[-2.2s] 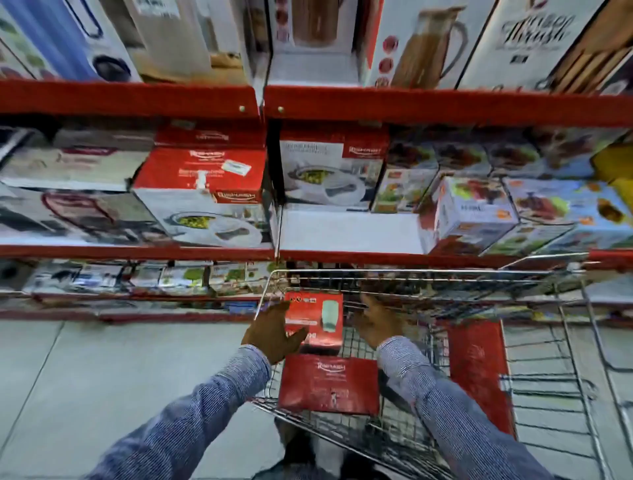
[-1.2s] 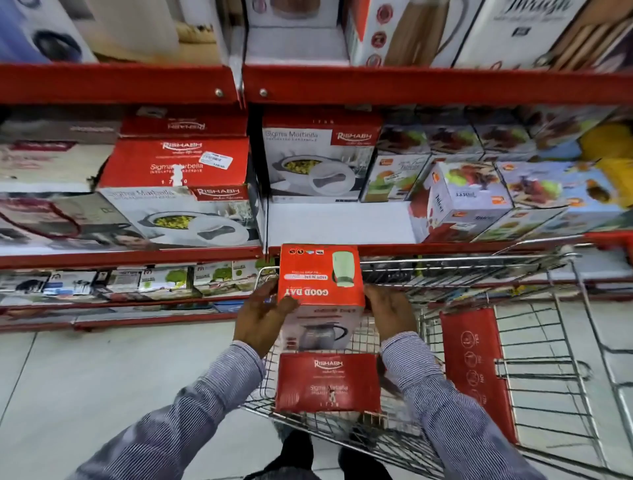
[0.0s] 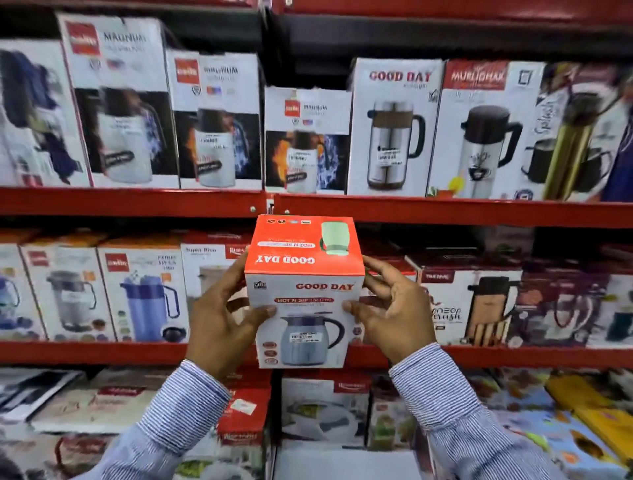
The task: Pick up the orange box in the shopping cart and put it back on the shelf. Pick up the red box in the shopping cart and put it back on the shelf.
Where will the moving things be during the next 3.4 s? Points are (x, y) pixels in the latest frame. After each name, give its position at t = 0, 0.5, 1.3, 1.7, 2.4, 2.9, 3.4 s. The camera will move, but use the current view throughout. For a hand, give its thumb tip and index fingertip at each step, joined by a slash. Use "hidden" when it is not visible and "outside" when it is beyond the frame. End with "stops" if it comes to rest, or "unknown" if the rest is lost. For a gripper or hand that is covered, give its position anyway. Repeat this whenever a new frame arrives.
orange and white Good Day flask box: (305, 292) (313, 278) (310, 290) (309, 314) stops
left hand: (274, 311)/(255, 253) (283, 305)/(265, 257) (292, 286)/(275, 238) (316, 373)/(309, 318) outside outside outside
right hand: (345, 311)/(356, 259) (349, 304)/(355, 263) (337, 283)/(343, 239) (352, 356)/(364, 306) outside outside outside

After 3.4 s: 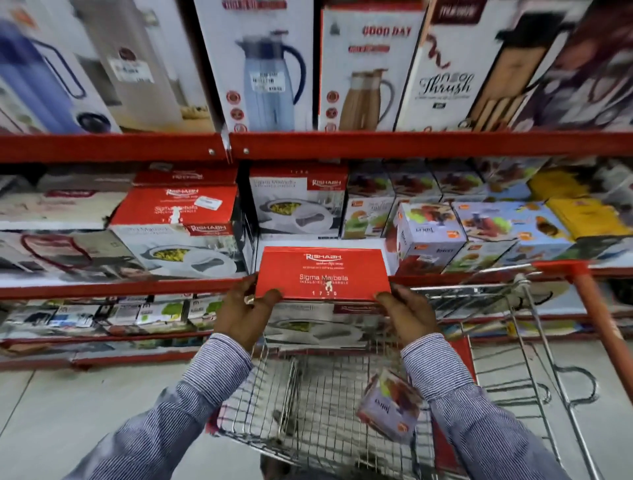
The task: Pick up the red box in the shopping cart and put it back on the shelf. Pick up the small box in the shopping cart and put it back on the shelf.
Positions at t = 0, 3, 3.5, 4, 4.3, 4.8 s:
red Rishabh casserole box: (322, 295) (293, 224) stops
small pale blue juicer box: (390, 406) (405, 385) (399, 321) (403, 254) (403, 243) (396, 224)
left hand: (278, 289)/(261, 275) (394, 387)/(390, 388) (366, 318)/(362, 312) (370, 263)/(364, 254) (370, 252)/(363, 240) (365, 250)/(359, 225)

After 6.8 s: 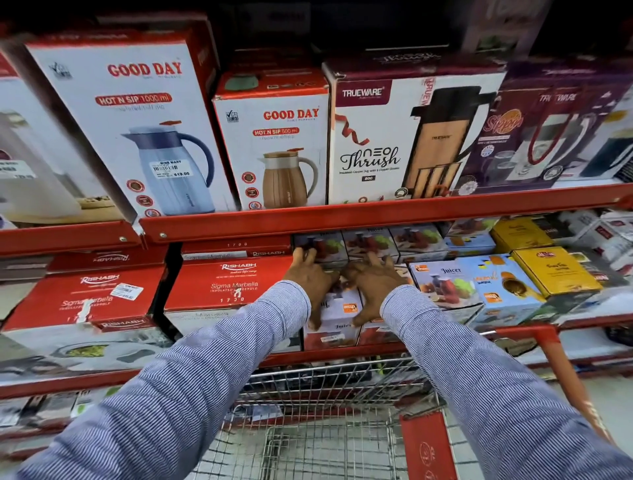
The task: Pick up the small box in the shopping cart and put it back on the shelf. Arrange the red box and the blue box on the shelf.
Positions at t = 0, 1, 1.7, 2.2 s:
red Rishabh casserole box: (228, 299) (236, 310) (231, 314) (207, 325)
small pale blue juicer box: (334, 315) (276, 326) stops
left hand: (317, 332)/(333, 275) (198, 343)/(175, 327) (179, 349)/(172, 326) (140, 288)/(137, 271)
right hand: (355, 329)/(344, 274) (283, 328)/(291, 304) (300, 345)/(292, 302) (257, 271)/(262, 240)

